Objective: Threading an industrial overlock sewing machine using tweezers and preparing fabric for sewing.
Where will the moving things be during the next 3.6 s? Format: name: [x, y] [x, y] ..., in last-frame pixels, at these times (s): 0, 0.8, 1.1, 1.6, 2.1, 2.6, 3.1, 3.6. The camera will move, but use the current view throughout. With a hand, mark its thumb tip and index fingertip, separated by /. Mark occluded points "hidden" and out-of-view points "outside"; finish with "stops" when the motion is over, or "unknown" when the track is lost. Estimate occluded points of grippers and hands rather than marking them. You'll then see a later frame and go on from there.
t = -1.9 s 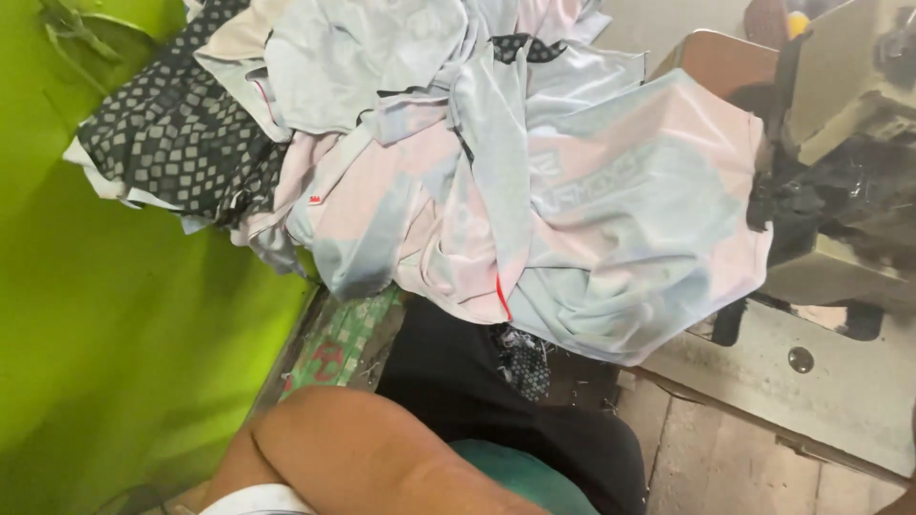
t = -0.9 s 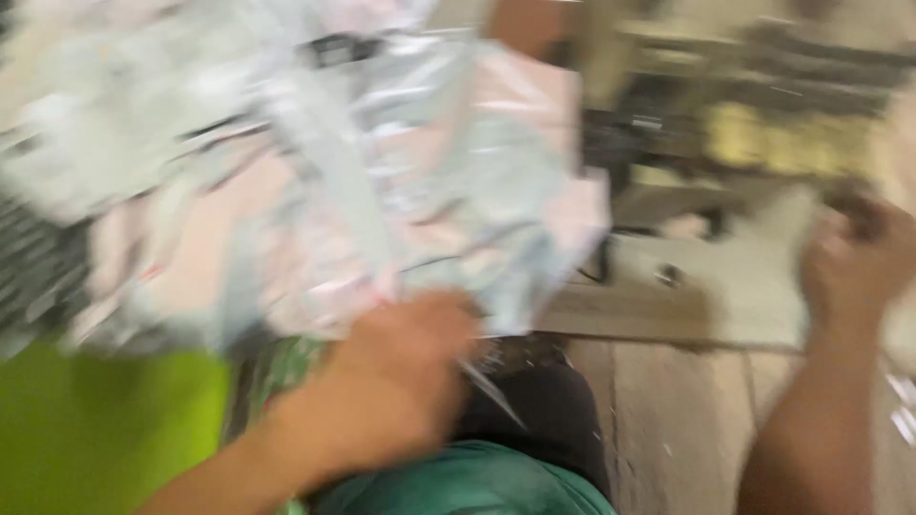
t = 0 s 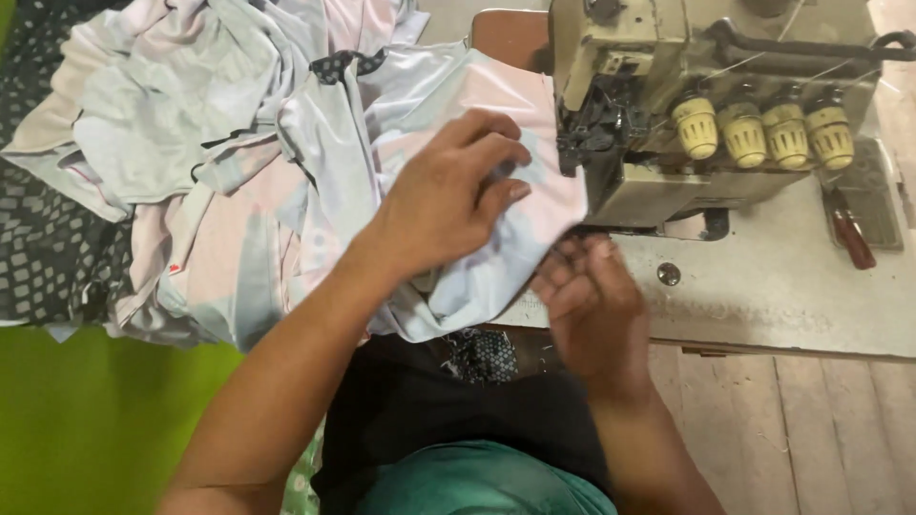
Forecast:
pink and pale blue jersey: [429, 186] [466, 190] [457, 187] [466, 183] [456, 166] [439, 147] [438, 136] [420, 131]
left hand: [525, 186]/[525, 162] [540, 236]/[552, 201] [536, 207]/[547, 163] [528, 124]/[539, 89] [571, 286]/[560, 233] [554, 201]/[534, 155] [547, 200]/[547, 208] [525, 190]/[547, 181]
right hand: [600, 241]/[575, 240] [577, 365]/[573, 360] [560, 351]/[559, 340] [563, 294]/[564, 292] [553, 365]/[543, 359] [558, 301]/[557, 300] [562, 252]/[550, 271] [603, 228]/[599, 228]

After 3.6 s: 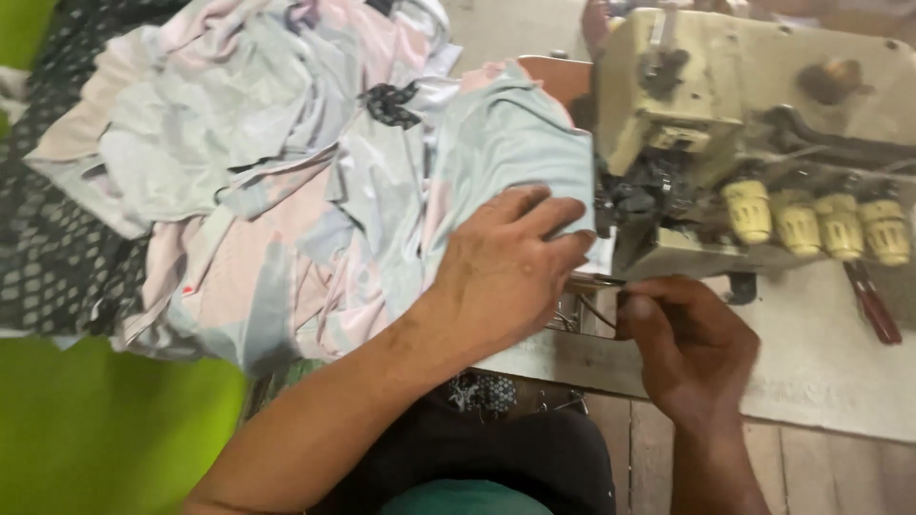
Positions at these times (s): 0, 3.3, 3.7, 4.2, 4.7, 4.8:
pink and pale blue jersey: [465, 193] [429, 232] [418, 248] [425, 249] [413, 250] [411, 250]
red-handled thread snips: [872, 305] hidden [884, 296] [618, 419] [586, 313] [570, 311]
left hand: [561, 250]/[585, 244] [428, 228]/[409, 243] [431, 331]/[407, 336] [426, 344]/[412, 365] [444, 347]/[403, 363] [446, 350]/[410, 367]
right hand: [638, 296]/[633, 293] [864, 269]/[873, 242] [904, 302]/[905, 281] [627, 417]/[615, 384] [569, 329]/[587, 291] [549, 320]/[570, 290]

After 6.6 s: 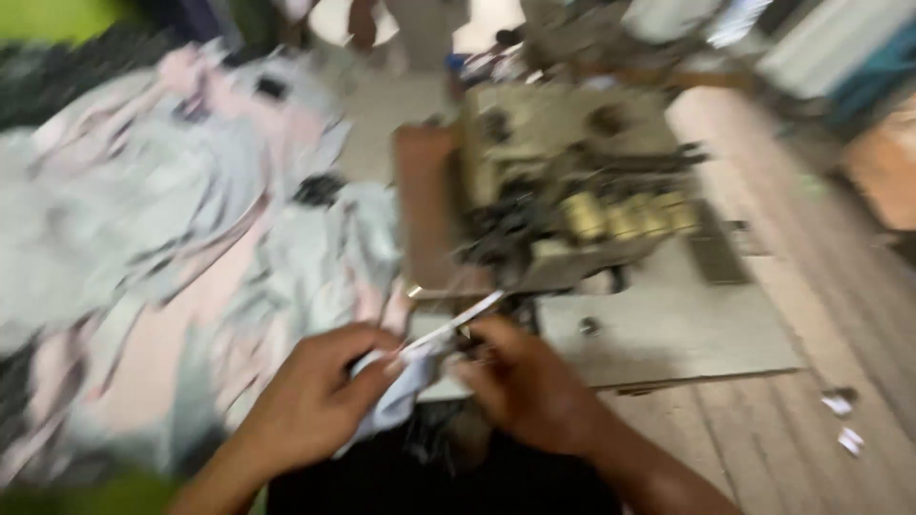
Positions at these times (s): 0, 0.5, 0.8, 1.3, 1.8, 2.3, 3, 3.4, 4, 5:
pink and pale blue jersey: [343, 286] [315, 296] [314, 297] [320, 293] [302, 282] [327, 287] [302, 285] stops
red-handled thread snips: [472, 343] [433, 385] [417, 387] [407, 388] [634, 301] [605, 293] [561, 262] [569, 277] [561, 266] hidden
hinged beige sewing machine looper cover: [580, 266] [580, 266] [580, 266] [580, 266] [580, 266] [580, 266] [540, 252] [546, 263] [540, 263] [535, 321]
narrow white fabric strip: [458, 319] [460, 330] [462, 332] [492, 305] [492, 305] [492, 305] [498, 302] [479, 345] hidden hidden
left hand: [400, 360]/[409, 367] [390, 387]/[404, 388] [385, 389]/[393, 400] [383, 398]/[384, 414] [427, 316]/[438, 294] [340, 213]/[362, 199] [501, 328]/[497, 310] [471, 361]/[482, 349] [480, 364]/[486, 350] [460, 352]/[474, 340]
right hand: [458, 372]/[458, 354] [438, 382]/[432, 416] [421, 383]/[432, 422] [419, 394]/[428, 422] [602, 293]/[590, 302] [570, 276]/[577, 264] [531, 237]/[556, 241] [541, 255]/[561, 259] [545, 250]/[566, 248] [703, 271]/[696, 273]

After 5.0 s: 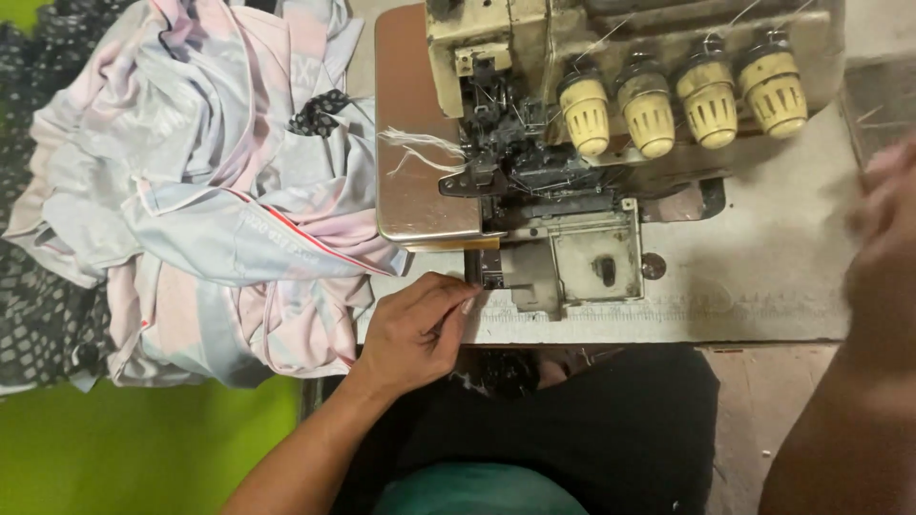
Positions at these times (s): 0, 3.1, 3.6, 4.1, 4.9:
left hand: [461, 302]/[479, 289] [478, 293]/[488, 285] [481, 290]/[489, 276] [483, 296]/[488, 283] [478, 309]/[487, 290]

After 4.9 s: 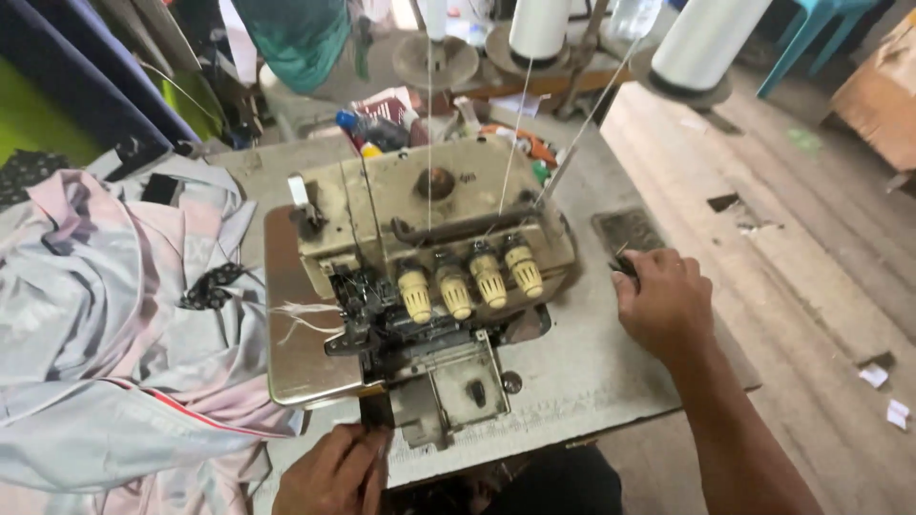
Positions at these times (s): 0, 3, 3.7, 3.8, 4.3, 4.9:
red-handled thread snips: [625, 267] hidden [646, 293] stops
curved metal tweezers: hidden hidden [625, 173] [624, 180] [666, 170] [498, 380]

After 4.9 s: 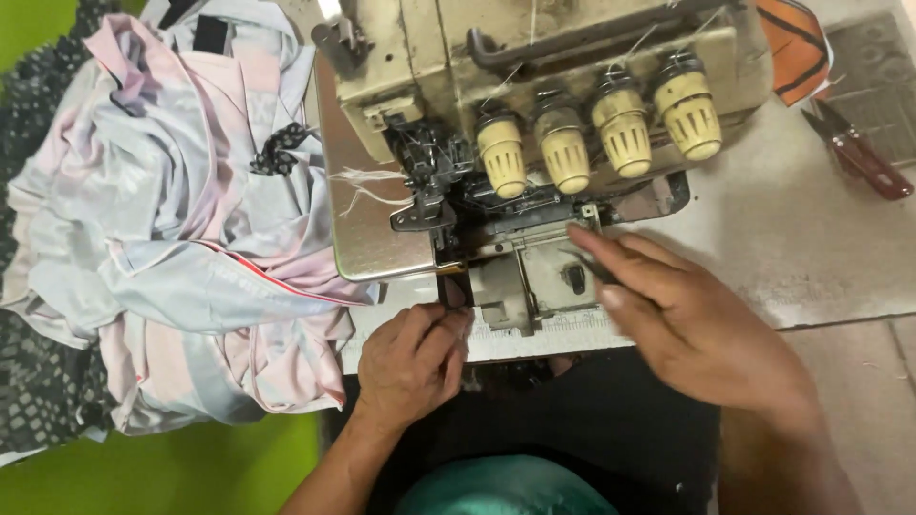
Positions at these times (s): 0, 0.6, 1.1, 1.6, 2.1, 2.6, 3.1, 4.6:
curved metal tweezers: [601, 269] [480, 226] [444, 204] [495, 217] [548, 237] [634, 258] [715, 429] [698, 391]
left hand: [455, 328]/[461, 313] [455, 330]/[464, 309] [451, 332]/[455, 320] [445, 340]/[452, 324] [384, 197]/[373, 160] [346, 146]/[339, 147] [530, 352]/[554, 326] [601, 366]/[604, 371]
right hand: [600, 291]/[574, 228] [498, 216]/[481, 198] [487, 205]/[455, 190] [490, 208]/[481, 204] [503, 227]/[498, 233] [568, 260]/[561, 272] [653, 420]/[634, 435] [597, 402]/[611, 352]

